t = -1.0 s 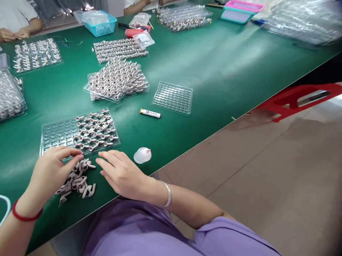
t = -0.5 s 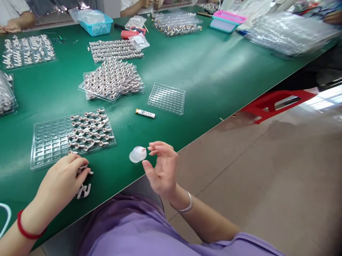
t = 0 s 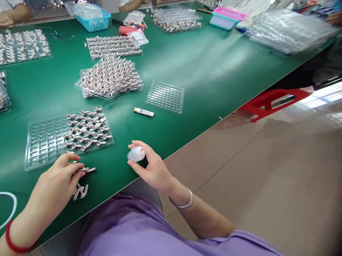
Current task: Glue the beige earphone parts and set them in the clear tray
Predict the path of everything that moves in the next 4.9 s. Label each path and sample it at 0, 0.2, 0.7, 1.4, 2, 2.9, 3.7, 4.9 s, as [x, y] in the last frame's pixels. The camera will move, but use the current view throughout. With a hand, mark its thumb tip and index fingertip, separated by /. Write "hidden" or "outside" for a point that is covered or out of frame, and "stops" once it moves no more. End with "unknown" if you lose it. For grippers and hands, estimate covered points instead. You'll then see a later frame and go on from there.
translucent glue bottle: [136, 154] [136, 154] [127, 165] [104, 168] [109, 196] [107, 201] [106, 217] [102, 220]
beige earphone part: [89, 170] [88, 169] [90, 177] [84, 181] [75, 217] [74, 229] [61, 226] [64, 223]
left hand: [84, 169]/[83, 169] [86, 170]/[85, 169] [93, 179]/[93, 175] [87, 181]/[90, 177] [87, 214]/[93, 209] [86, 228]/[91, 228] [73, 231]/[71, 223] [75, 228]/[73, 219]
right hand: [130, 162]/[132, 143] [129, 161]/[130, 146] [122, 172]/[120, 158] [96, 181]/[95, 163] [98, 212]/[98, 184] [104, 222]/[98, 192] [105, 233]/[100, 207] [102, 231]/[95, 210]

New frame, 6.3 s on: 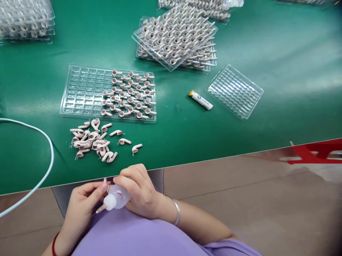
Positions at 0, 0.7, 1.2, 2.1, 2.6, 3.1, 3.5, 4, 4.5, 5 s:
translucent glue bottle: [116, 198] [114, 198] [117, 198] [148, 147] [156, 150] [158, 148] [157, 149] [156, 149] [152, 148] [155, 147]
beige earphone part: [105, 183] [105, 182] [105, 181] [108, 186] [105, 190] [108, 195] [111, 197] [112, 198] [110, 193] [107, 194]
left hand: [106, 185]/[110, 188] [108, 185]/[108, 184] [109, 183]/[110, 181] [110, 183]/[110, 181] [108, 185]/[111, 187] [113, 191]/[114, 193] [114, 190]/[116, 194] [113, 191]/[114, 193] [114, 191]/[115, 190] [111, 193]/[112, 196]
right hand: [119, 185]/[114, 183] [117, 185]/[113, 183] [118, 185]/[115, 183] [144, 148]/[142, 142] [144, 151]/[148, 143] [147, 151]/[150, 141] [148, 150]/[151, 141] [147, 149]/[150, 141] [146, 148]/[146, 141] [147, 148]/[149, 139]

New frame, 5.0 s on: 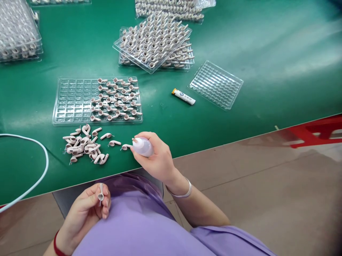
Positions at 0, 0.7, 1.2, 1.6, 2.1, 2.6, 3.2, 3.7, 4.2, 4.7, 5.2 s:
translucent glue bottle: [142, 146] [143, 148] [143, 148] [143, 147] [143, 147] [141, 147] [136, 148] [139, 147] [143, 144] [132, 174] [130, 175]
beige earphone part: [101, 195] [80, 207] [78, 209] [90, 207] [98, 188] [98, 188] [84, 80] [91, 82] [96, 83] stops
beige earphone part: [126, 146] [126, 146] [126, 146] [126, 146] [126, 146] [126, 146] [126, 146] [126, 146] [126, 146] [115, 173] [112, 183]
left hand: [104, 193]/[106, 196] [88, 211]/[77, 222] [81, 215]/[77, 227] [89, 201]/[95, 204] [96, 197]/[100, 188] [97, 196]/[100, 190] [85, 83]/[85, 80] [89, 84]/[91, 83] [93, 84]/[92, 83] [116, 178]/[120, 180] [112, 185]/[119, 187]
right hand: [135, 148]/[135, 141] [136, 149]/[136, 141] [135, 149]/[136, 142] [135, 149]/[136, 141] [135, 149]/[136, 141] [135, 149]/[134, 142] [134, 150]/[130, 143] [135, 148]/[132, 141] [135, 148]/[136, 139] [120, 181]/[120, 169] [116, 190]/[118, 172]

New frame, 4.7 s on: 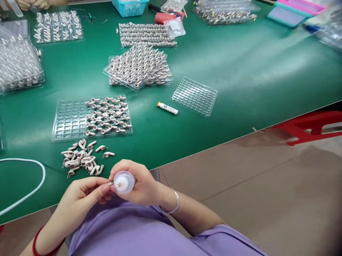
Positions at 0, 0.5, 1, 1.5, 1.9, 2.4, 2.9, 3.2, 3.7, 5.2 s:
translucent glue bottle: [124, 182] [123, 184] [123, 173] [116, 190] [115, 193] [114, 192] [117, 192] [117, 195] [113, 195] [105, 208]
beige earphone part: [111, 183] [108, 193] [99, 192] [86, 189] [87, 189] [87, 189] [87, 189] [87, 194] [87, 193] [99, 196]
left hand: [111, 187]/[116, 189] [108, 194]/[115, 197] [97, 195]/[103, 192] [83, 197]/[84, 186] [85, 195]/[86, 185] [85, 195]/[86, 184] [84, 196]/[86, 186] [87, 198]/[88, 194] [88, 195]/[89, 194] [100, 198]/[105, 199]
right hand: [114, 190]/[113, 178] [110, 199]/[112, 181] [115, 192]/[115, 166] [115, 200]/[109, 180] [114, 203]/[109, 183] [113, 203]/[108, 184] [114, 203]/[111, 182] [115, 208]/[112, 185] [111, 207]/[108, 187] [107, 197]/[103, 197]

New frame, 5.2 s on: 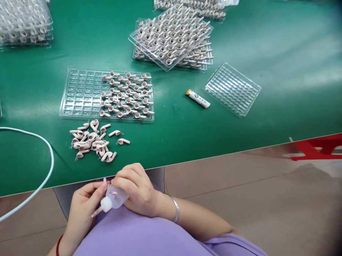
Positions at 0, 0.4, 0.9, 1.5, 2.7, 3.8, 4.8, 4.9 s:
translucent glue bottle: [114, 197] [114, 196] [114, 196] [158, 159] [156, 157] [158, 155] [152, 165] [153, 167]
beige earphone part: [105, 182] [105, 182] [105, 181] [107, 189] [96, 84] [106, 83] stops
beige earphone part: [123, 142] [123, 142] [123, 142] [123, 142] [123, 142] [126, 138] [136, 163] [135, 167]
left hand: [108, 185]/[110, 185] [107, 184]/[110, 184] [109, 187]/[109, 182] [109, 193]/[107, 191] [94, 83]/[96, 85] [120, 138]/[118, 139] [128, 167]/[133, 164] [127, 170]/[133, 171]
right hand: [117, 185]/[112, 186] [116, 186]/[112, 185] [116, 186]/[112, 185] [138, 164]/[150, 155] [140, 160]/[149, 151] [141, 159]/[152, 149] [134, 169]/[144, 156] [134, 173]/[143, 159]

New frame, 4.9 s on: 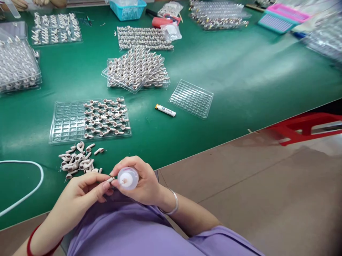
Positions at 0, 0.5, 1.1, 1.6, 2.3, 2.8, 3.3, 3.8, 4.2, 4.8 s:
translucent glue bottle: [128, 178] [124, 176] [116, 195] [115, 195] [117, 194] [116, 197] [115, 196] [117, 199] [107, 210] [106, 211]
beige earphone part: [111, 180] [96, 189] [85, 192] [85, 193] [85, 192] [85, 195] [85, 195] [94, 203] [99, 199] [99, 198]
left hand: [109, 184]/[116, 185] [91, 197]/[97, 188] [83, 200]/[84, 191] [84, 199]/[85, 191] [84, 199]/[86, 190] [87, 201]/[87, 198] [87, 202]/[87, 199] [95, 205]/[98, 205] [100, 202]/[105, 203] [101, 202]/[105, 200]
right hand: [114, 186]/[119, 172] [117, 192]/[118, 169] [114, 205]/[109, 186] [114, 205]/[108, 187] [115, 205]/[111, 185] [114, 210]/[109, 188] [113, 208]/[108, 187] [115, 203]/[108, 185] [110, 201]/[104, 200] [109, 201]/[104, 200]

